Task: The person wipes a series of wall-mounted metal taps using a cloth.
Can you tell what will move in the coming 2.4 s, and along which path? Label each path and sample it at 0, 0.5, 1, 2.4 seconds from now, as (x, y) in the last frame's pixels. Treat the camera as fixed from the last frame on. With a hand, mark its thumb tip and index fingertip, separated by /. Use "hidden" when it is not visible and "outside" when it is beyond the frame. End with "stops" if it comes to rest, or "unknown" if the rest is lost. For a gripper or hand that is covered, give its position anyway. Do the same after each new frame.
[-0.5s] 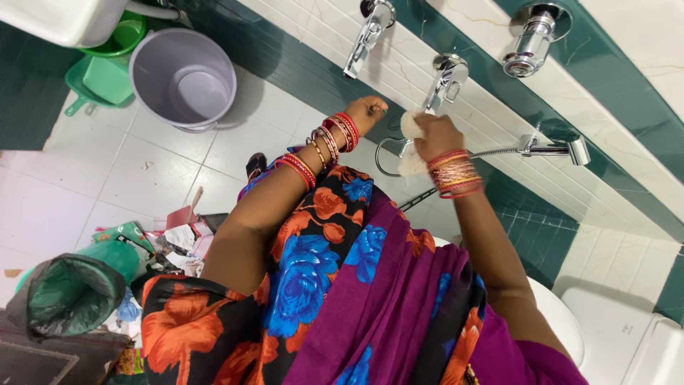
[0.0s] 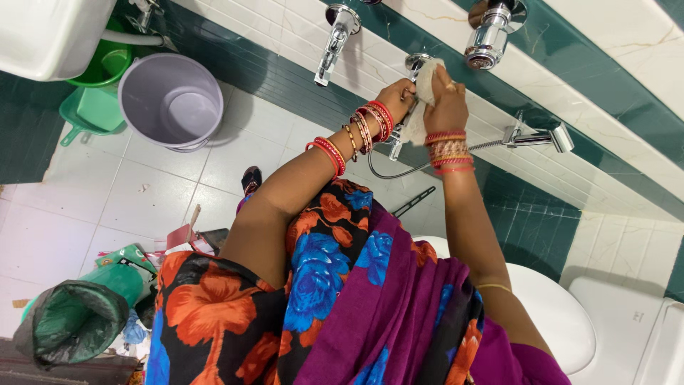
beige cleaning cloth: (421, 96) (423, 87) (421, 91) (407, 124)
right hand: (436, 102)/(430, 72) (436, 98)/(434, 60) (428, 94)/(436, 62) (412, 133)/(415, 100)

